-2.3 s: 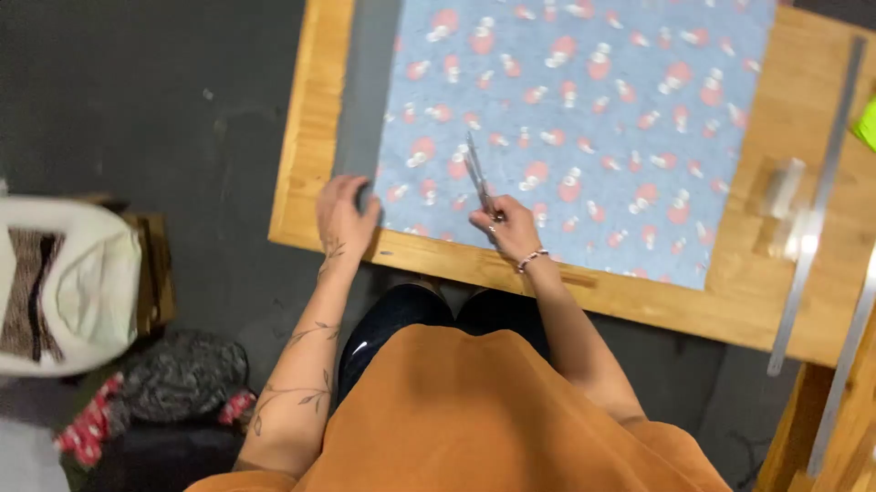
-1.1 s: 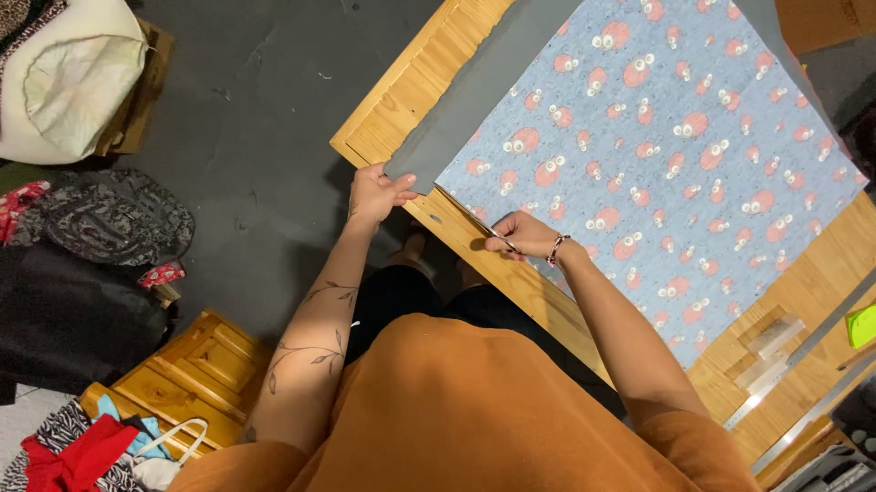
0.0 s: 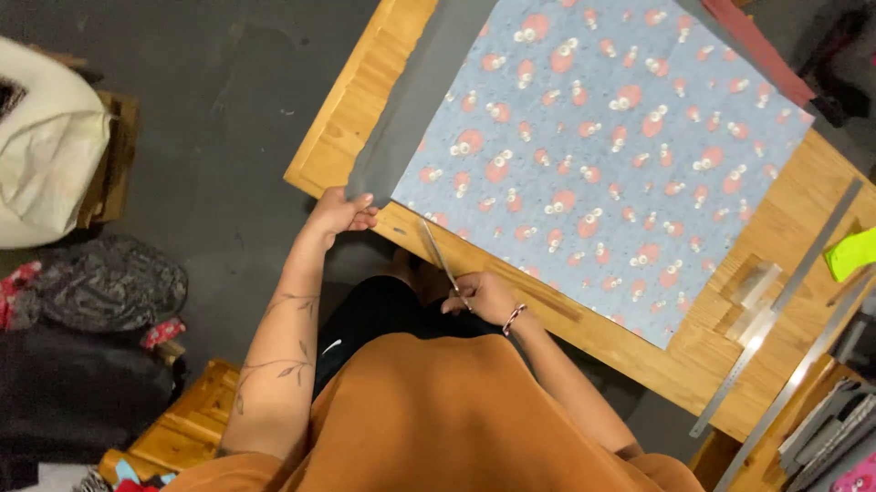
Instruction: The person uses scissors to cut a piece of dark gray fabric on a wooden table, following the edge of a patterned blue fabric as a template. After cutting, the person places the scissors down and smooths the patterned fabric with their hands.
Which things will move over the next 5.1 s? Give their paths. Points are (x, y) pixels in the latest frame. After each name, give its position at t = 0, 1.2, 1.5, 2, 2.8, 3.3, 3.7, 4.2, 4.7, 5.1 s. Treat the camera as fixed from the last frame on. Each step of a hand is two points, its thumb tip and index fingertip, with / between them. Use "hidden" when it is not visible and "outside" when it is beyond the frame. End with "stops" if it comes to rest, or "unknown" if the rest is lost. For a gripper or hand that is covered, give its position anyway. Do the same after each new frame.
metal scissors: (445, 268) (370, 232) (372, 234) (370, 235) (380, 210) (385, 201) (391, 184) (392, 186) (395, 176) (398, 174)
dark gray fabric: (418, 93) (412, 93) (407, 101) (409, 101) (417, 87) (425, 80) (428, 56) (431, 49) (438, 50) (439, 42)
left hand: (369, 196)/(370, 198) (369, 199)/(365, 201) (370, 201)/(368, 203) (370, 202)/(368, 204) (368, 202)/(365, 207) (368, 205)/(367, 206) (366, 202)/(363, 204) (410, 98)/(404, 99) (408, 116)/(402, 108) (405, 114)/(402, 108)
right hand: (438, 309)/(453, 308) (347, 238)/(345, 258) (347, 242)/(347, 260) (345, 238)/(344, 262) (358, 216)/(351, 245) (365, 197)/(356, 224) (370, 181)/(364, 215) (367, 189)/(364, 225) (376, 174)/(373, 210) (377, 174)/(374, 209)

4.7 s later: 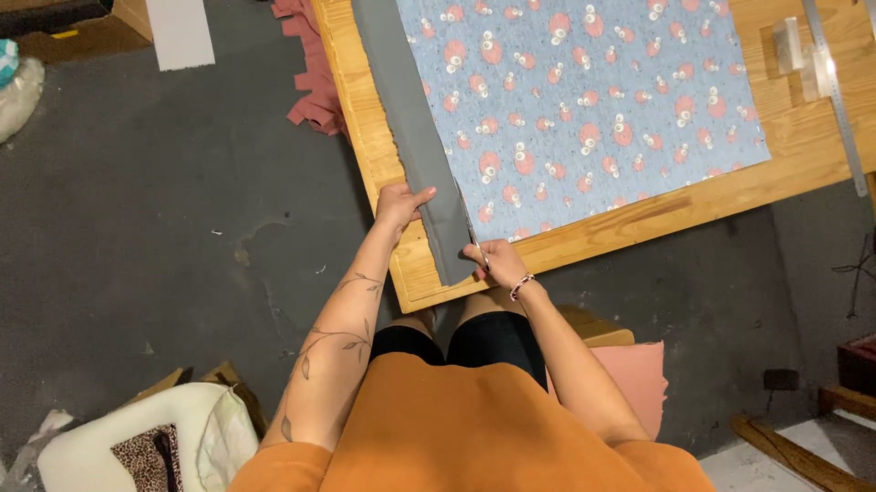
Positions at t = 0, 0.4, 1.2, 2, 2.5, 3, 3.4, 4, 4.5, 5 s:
metal scissors: (472, 235) (472, 232) (470, 221) (471, 220) (469, 215) (459, 186) (459, 185) (448, 152) (443, 138) (437, 117)
dark gray fabric: (412, 130) (410, 124) (413, 120) (414, 124) (414, 122) (411, 115) (409, 109) (406, 92) (403, 92) (399, 82)
right hand: (460, 247)/(481, 271) (460, 246)/(481, 270) (457, 234)/(479, 259) (456, 233)/(477, 255) (450, 225)/(475, 248) (449, 194)/(465, 223) (443, 192)/(463, 218) (433, 159)/(453, 189) (428, 144)/(447, 172) (422, 128)/(444, 159)

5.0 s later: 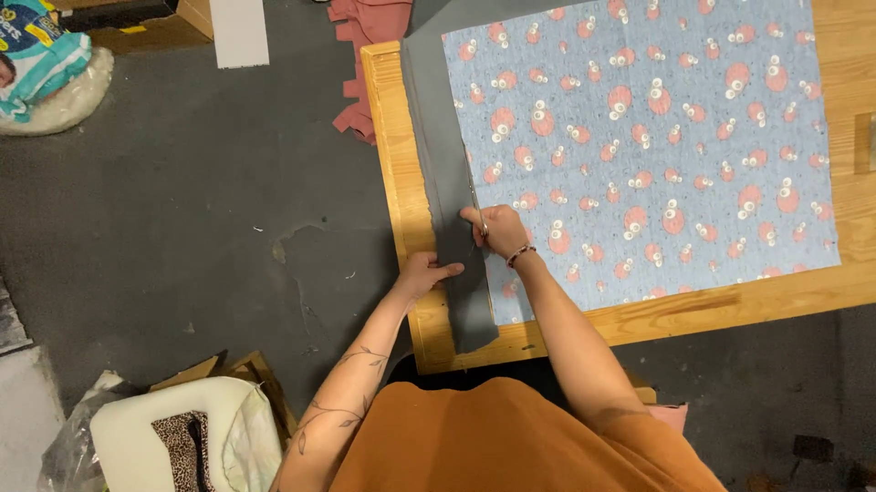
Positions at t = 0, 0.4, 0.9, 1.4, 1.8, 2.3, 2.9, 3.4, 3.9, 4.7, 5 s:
metal scissors: (476, 200) (477, 199) (471, 184) (471, 172) (466, 157) (461, 141) (458, 127) (456, 112) (456, 108) (603, 241) (666, 300)
dark gray fabric: (442, 157) (439, 155) (439, 152) (438, 151) (436, 143) (434, 132) (433, 125) (430, 117) (429, 122) (442, 123) (441, 123)
blue patterned fabric: (641, 153) (641, 153) (641, 153) (641, 153) (641, 153) (641, 153) (641, 153) (641, 153) (641, 153) (641, 153) (617, 151)
right hand: (459, 209)/(479, 242) (462, 207)/(478, 240) (452, 187)/(468, 218) (451, 176)/(470, 207) (446, 159)/(466, 192) (441, 146)/(460, 179) (437, 123)/(456, 158) (432, 114)/(454, 148) (435, 106)/(455, 139) (568, 244)/(583, 259) (627, 293)/(648, 314)

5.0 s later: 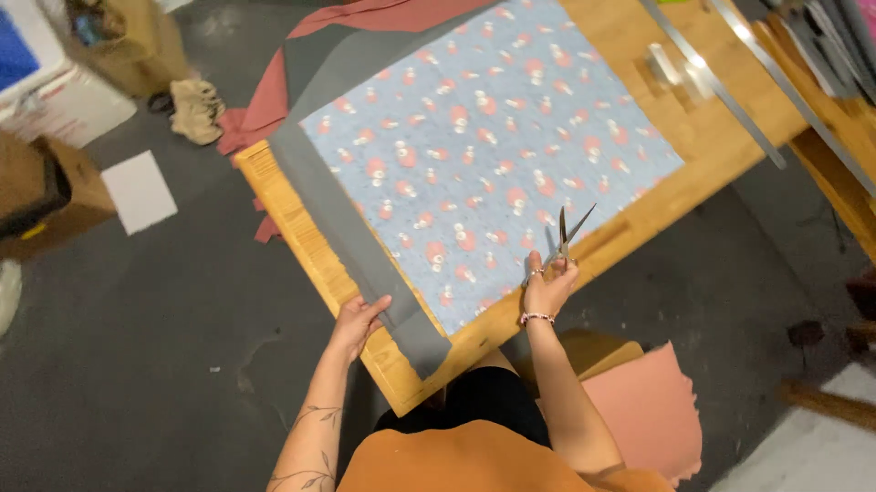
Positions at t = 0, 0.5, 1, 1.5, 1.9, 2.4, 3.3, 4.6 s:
metal scissors: (564, 246) (572, 248) (575, 242) (422, 207) (362, 214) (383, 185) outside (323, 159)
dark gray fabric: (313, 184) (322, 198) (301, 179) (277, 136) (257, 119) (313, 77) outside (289, 44)
left hand: (393, 297)/(387, 292) (391, 301)/(381, 295) (360, 317)/(351, 312) (339, 327)/(336, 319) (288, 237)/(279, 245) (287, 139)/(277, 141) (255, 129)/(241, 138) (267, 134)/(263, 142)
right hand: (533, 255)/(559, 264) (534, 249)/(545, 260) (536, 259)/(548, 267) (396, 222)/(423, 226) (350, 237)/(377, 244) (364, 206)/(392, 217) (453, 28)/(487, 18) (312, 174)/(329, 185)

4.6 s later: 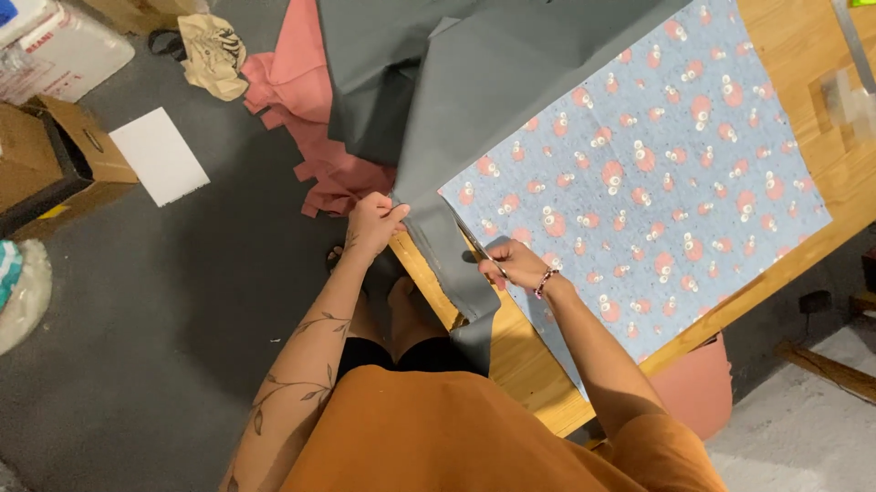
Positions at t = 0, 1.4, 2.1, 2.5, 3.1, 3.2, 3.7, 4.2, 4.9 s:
metal scissors: (480, 249) (480, 252) (489, 276) (503, 259) (450, 241) (446, 242) (422, 244) (406, 215) (399, 219)
dark gray fabric: (445, 109) (450, 113) (460, 120) (482, 39) (482, 39) (482, 39) (482, 39) (486, 31) (479, 37)
left hand: (407, 209)/(392, 207) (406, 211)/(394, 208) (411, 208)/(392, 207) (399, 213)/(451, 163) (406, 216)/(486, 184) (404, 214)/(486, 185) (443, 184)/(477, 190) (450, 186)/(484, 192) (447, 188)/(486, 189)
right hand: (472, 269)/(490, 280) (462, 267)/(491, 278) (476, 296)/(497, 311) (478, 271)/(480, 301) (418, 244)/(402, 270) (418, 244)/(400, 273) (394, 238)/(368, 258) (367, 216)/(368, 248) (365, 215)/(375, 260)

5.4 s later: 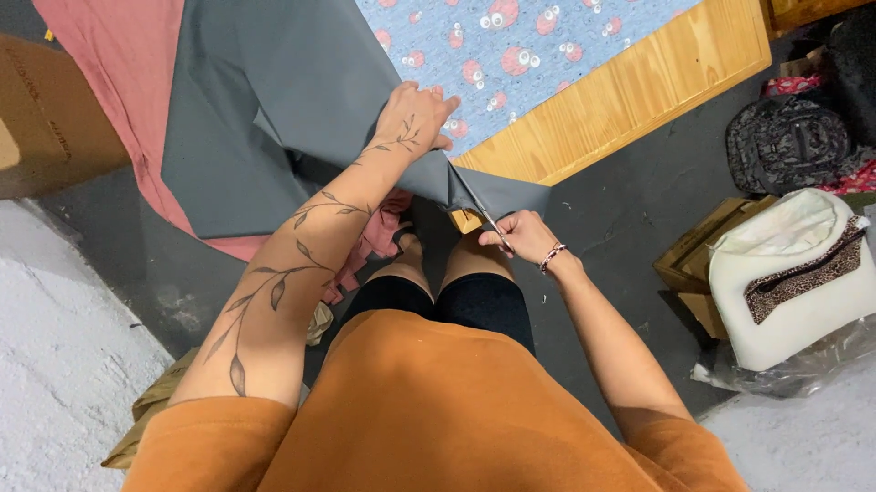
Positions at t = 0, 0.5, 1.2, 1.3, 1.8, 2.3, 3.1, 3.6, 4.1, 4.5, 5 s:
metal scissors: (483, 212) (483, 213) (475, 200) (473, 198) (467, 190) (465, 186) (458, 175) (451, 164) (446, 160) (442, 152) (436, 140)
dark gray fabric: (294, 109) (296, 108) (288, 101) (287, 101) (281, 98) (274, 98) (272, 94) (268, 95) (266, 92) (264, 92) (261, 79)
left hand: (449, 145)/(451, 103) (409, 106)/(446, 93) (432, 115)/(448, 102) (432, 117)/(448, 104) (418, 124)/(444, 97) (415, 110)/(447, 99) (388, 65)/(409, 37) (381, 66)/(409, 37) (357, 68)/(409, 40) (363, 68)/(404, 31) (356, 61)/(397, 23)
right hand: (474, 238)/(510, 253) (471, 237)/(506, 253) (464, 227)/(496, 243) (462, 224)/(493, 241) (455, 212)/(485, 232) (452, 206)/(483, 224) (447, 197)/(479, 214) (442, 187)/(475, 206) (434, 175)/(467, 197) (429, 169)/(465, 190) (422, 154)/(458, 179)

